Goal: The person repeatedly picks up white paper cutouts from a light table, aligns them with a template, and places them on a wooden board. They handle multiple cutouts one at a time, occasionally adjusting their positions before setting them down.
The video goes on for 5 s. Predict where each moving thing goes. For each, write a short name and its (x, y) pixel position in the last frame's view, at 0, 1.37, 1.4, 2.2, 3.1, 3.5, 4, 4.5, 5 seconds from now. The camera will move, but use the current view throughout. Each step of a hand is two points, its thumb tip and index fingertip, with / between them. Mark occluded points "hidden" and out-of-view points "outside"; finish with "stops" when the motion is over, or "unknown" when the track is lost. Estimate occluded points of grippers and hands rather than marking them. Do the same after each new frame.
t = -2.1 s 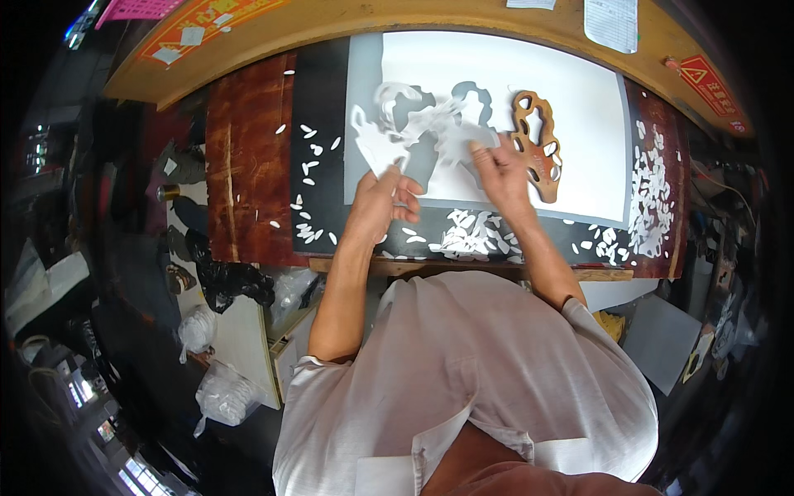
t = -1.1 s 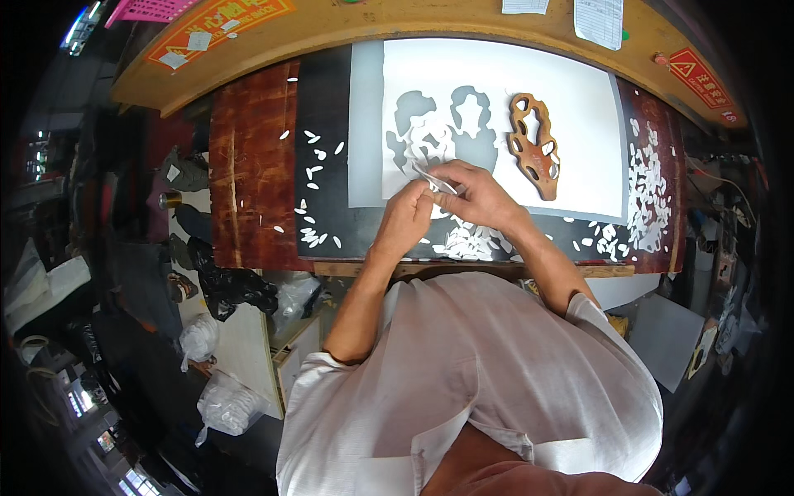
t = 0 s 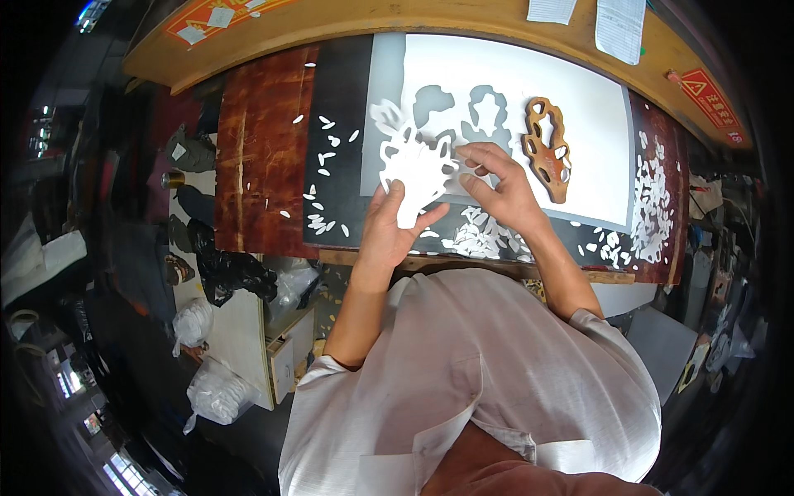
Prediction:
stack of white cutouts: (413, 167) (413, 177) (413, 177) (424, 197) (336, 356) (329, 343) (314, 319) (361, 238) (424, 239)
left hand: (396, 178)/(412, 164) (416, 189)/(434, 193) (416, 190)/(434, 194) (426, 206)/(443, 217) (339, 369)/(355, 356) (330, 351)/(346, 338) (329, 321)/(332, 303) (383, 255)/(389, 238) (390, 227)/(443, 209)
right hand: (463, 182)/(460, 149) (438, 203)/(443, 190) (439, 203)/(444, 191) (466, 212)/(459, 210) (312, 90)/(299, 69) (355, 246)/(330, 249) (272, 208)/(255, 193) (380, 181)/(365, 202) (437, 204)/(425, 182)

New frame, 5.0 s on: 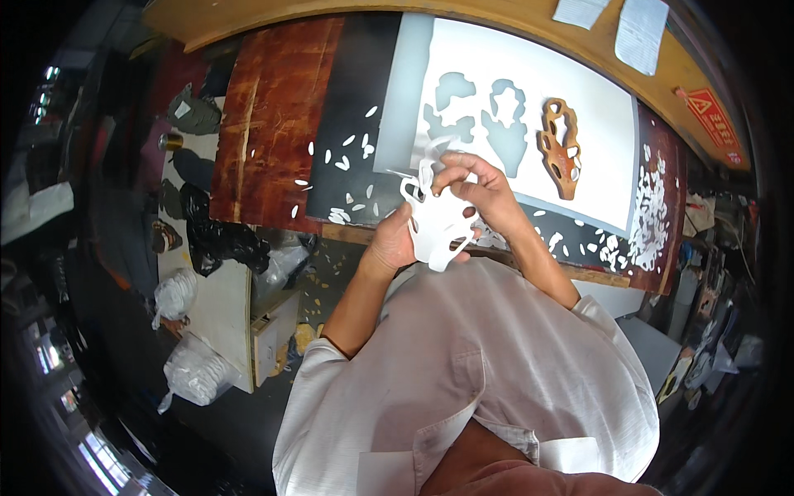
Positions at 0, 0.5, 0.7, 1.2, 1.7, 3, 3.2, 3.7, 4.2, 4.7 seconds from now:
stack of white cutouts: (437, 217) (462, 208) (464, 204) (437, 225) (449, 244) (441, 233) (434, 238) (450, 229) (444, 207) (447, 197)
left hand: (409, 198)/(460, 188) (450, 236)/(455, 217) (450, 246)/(456, 230) (434, 237)/(441, 217) (444, 241)/(451, 241) (425, 204)/(448, 203) (427, 212)/(435, 202) (430, 258)/(451, 242) (419, 188)/(425, 184) (398, 178)/(408, 174)
right hand: (451, 184)/(441, 161) (490, 183)/(480, 167) (492, 185)/(478, 172) (494, 177)/(470, 182) (482, 191)/(471, 190) (479, 218)/(472, 207) (484, 207)/(481, 205) (487, 188)/(480, 181) (520, 172)/(525, 150) (503, 177)/(498, 181)

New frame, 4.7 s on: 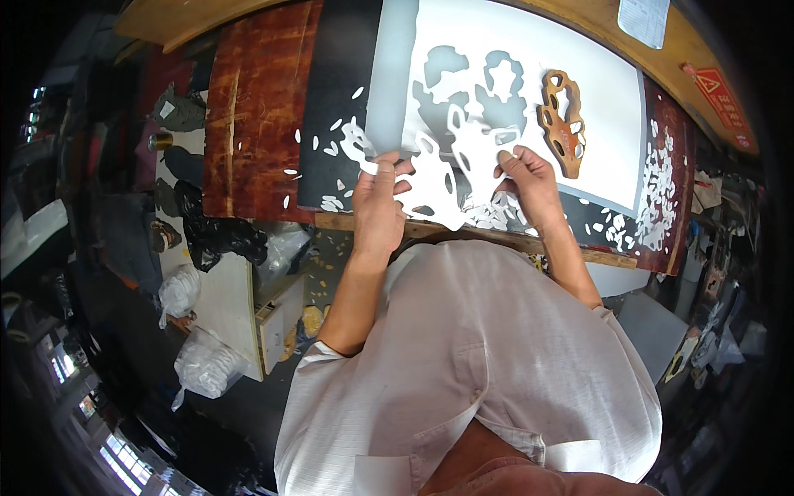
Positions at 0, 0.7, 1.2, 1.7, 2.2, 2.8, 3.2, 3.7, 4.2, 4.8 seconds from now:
stack of white cutouts: (440, 180) (429, 184) (409, 152) (425, 197) (443, 187) (431, 187) (430, 185) (437, 172) (438, 185) (455, 203)
left hand: (387, 162)/(398, 157) (383, 165)/(397, 156) (393, 150)/(435, 148) (425, 180)/(437, 192) (419, 156)/(435, 160) (435, 167)/(439, 168) (437, 170)/(439, 178) (446, 165)/(451, 173) (455, 170)/(459, 173) (406, 141)/(436, 152)
right hand: (501, 155)/(495, 160) (508, 164)/(495, 149) (458, 194)/(443, 171) (473, 154)/(482, 105) (458, 145)/(448, 128) (451, 160)/(443, 152) (454, 164)/(449, 154) (466, 176)/(464, 160) (471, 186)/(467, 166) (501, 178)/(499, 174)

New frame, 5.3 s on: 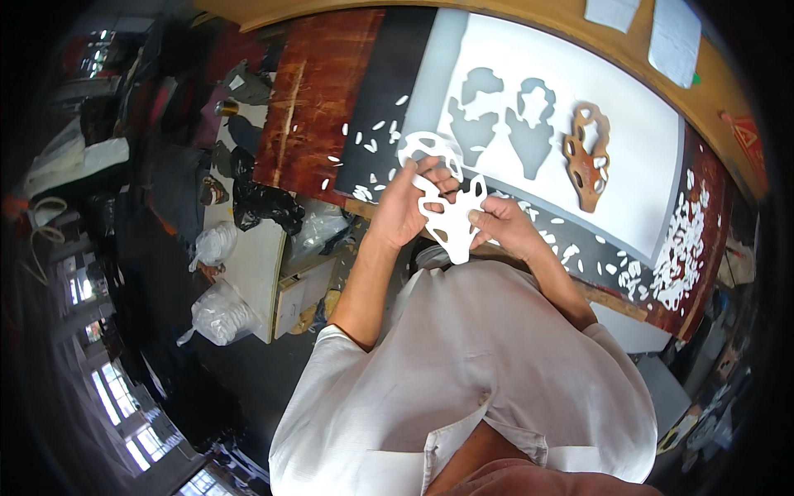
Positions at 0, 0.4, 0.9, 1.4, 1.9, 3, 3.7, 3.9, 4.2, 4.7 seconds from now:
stack of white cutouts: (449, 205) (369, 178) (286, 183) (268, 149) (303, 140) (297, 152) stops
brown cutting die template: (587, 155) (587, 155) (587, 155) (587, 155) (592, 153) (646, 214) (629, 174) (597, 153) (584, 149) (567, 160)
sliding wooden board with black mat: (490, 143) (490, 143) (490, 143) (490, 143) (490, 143) (490, 143) (490, 143) (490, 143) (490, 143) (518, 174)
left hand: (405, 158)/(441, 161) (341, 149)/(358, 139) (259, 169)/(273, 160) (278, 159)/(276, 154) (326, 145)/(314, 133) (583, 202)/(597, 173) (543, 305)/(542, 301) (528, 233)/(529, 234) (476, 223)/(478, 227) (474, 215)/(473, 212)
right hand: (471, 214)/(460, 211) (414, 196)/(411, 201) (338, 153)/(331, 134) (368, 209)/(363, 197) (584, 184)/(605, 174) (632, 239)/(649, 226) (609, 191)/(631, 179) (569, 170)/(590, 153) (587, 175)/(600, 164) (655, 236)/(667, 230)

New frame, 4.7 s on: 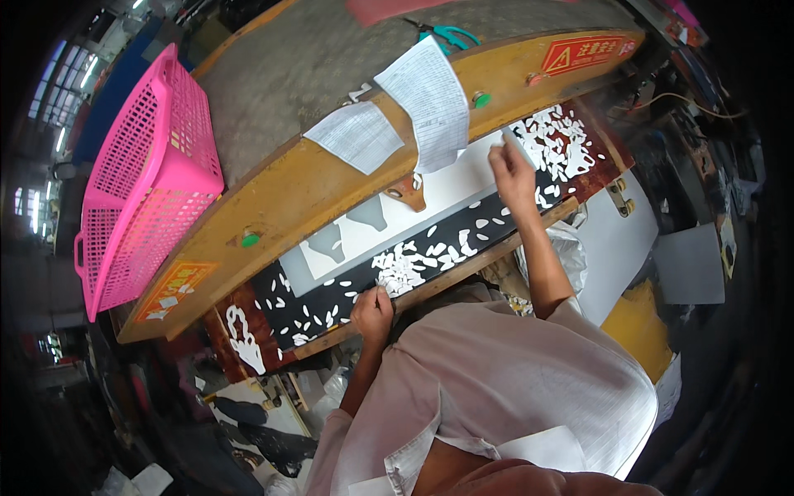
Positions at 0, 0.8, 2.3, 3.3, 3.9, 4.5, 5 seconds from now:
brown cutting die template: (407, 190) (407, 190) (407, 190) (407, 190) (407, 190) (413, 146) (534, 103)
white cutout: hidden hidden hidden hidden hidden (391, 152) (498, 114)
sliding wooden board with black mat: (403, 236) (422, 243) (416, 229) (418, 234) (412, 236) stops
left hand: (381, 289)/(380, 288) (383, 289)/(381, 291) (379, 284)/(377, 289) (372, 285)/(368, 293) (387, 246)/(395, 253) (407, 210)/(405, 222) (410, 208)/(405, 220)
right hand: (492, 153)/(501, 138) (468, 126)/(481, 99) (481, 213)/(484, 226) (489, 237)/(497, 238) (428, 203)/(430, 176) (409, 154)/(405, 136) (555, 90)/(536, 85)

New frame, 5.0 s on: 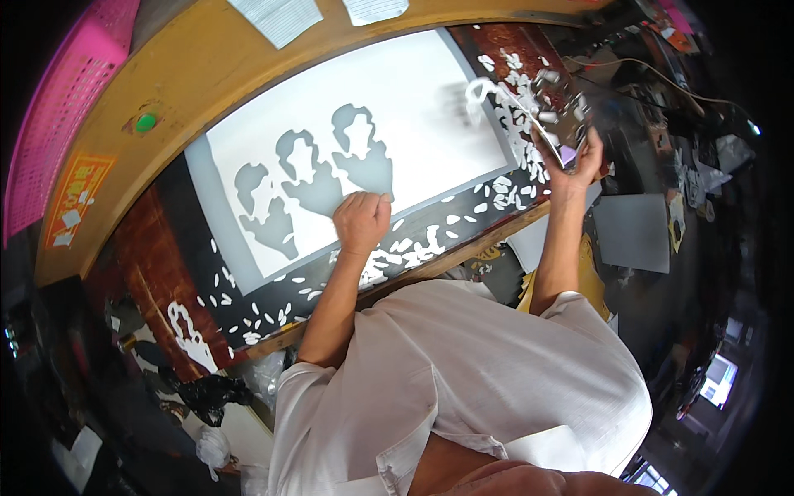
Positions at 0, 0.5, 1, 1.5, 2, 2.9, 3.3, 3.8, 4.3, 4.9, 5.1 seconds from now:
brown cutting die template: (555, 118) (535, 152) (538, 177) (558, 178) (546, 168) (546, 182) stops
white cutout: (502, 102) (512, 125) (521, 149) (513, 140) (513, 140) (373, 194) (344, 164) (370, 244) (360, 235) (375, 244) (381, 197)
left hand: (384, 195)/(376, 208) (483, 185)/(475, 183) (400, 182)/(401, 176) (400, 194)/(404, 189) (400, 193)/(405, 187) (378, 223)/(387, 231) (358, 274)/(369, 284) (350, 254)/(360, 241) (344, 246)/(331, 242) (337, 267)/(350, 264) (310, 288)/(295, 275)
right hand: (590, 125)/(568, 104) (559, 154)/(545, 139) (577, 190)/(550, 164) (585, 188)/(569, 169) (524, 181)/(541, 151) (406, 191)/(391, 201) (406, 174)/(393, 179) (378, 213)/(368, 221) (364, 228)/(353, 229) (354, 228)/(352, 234) (361, 187)/(356, 194)

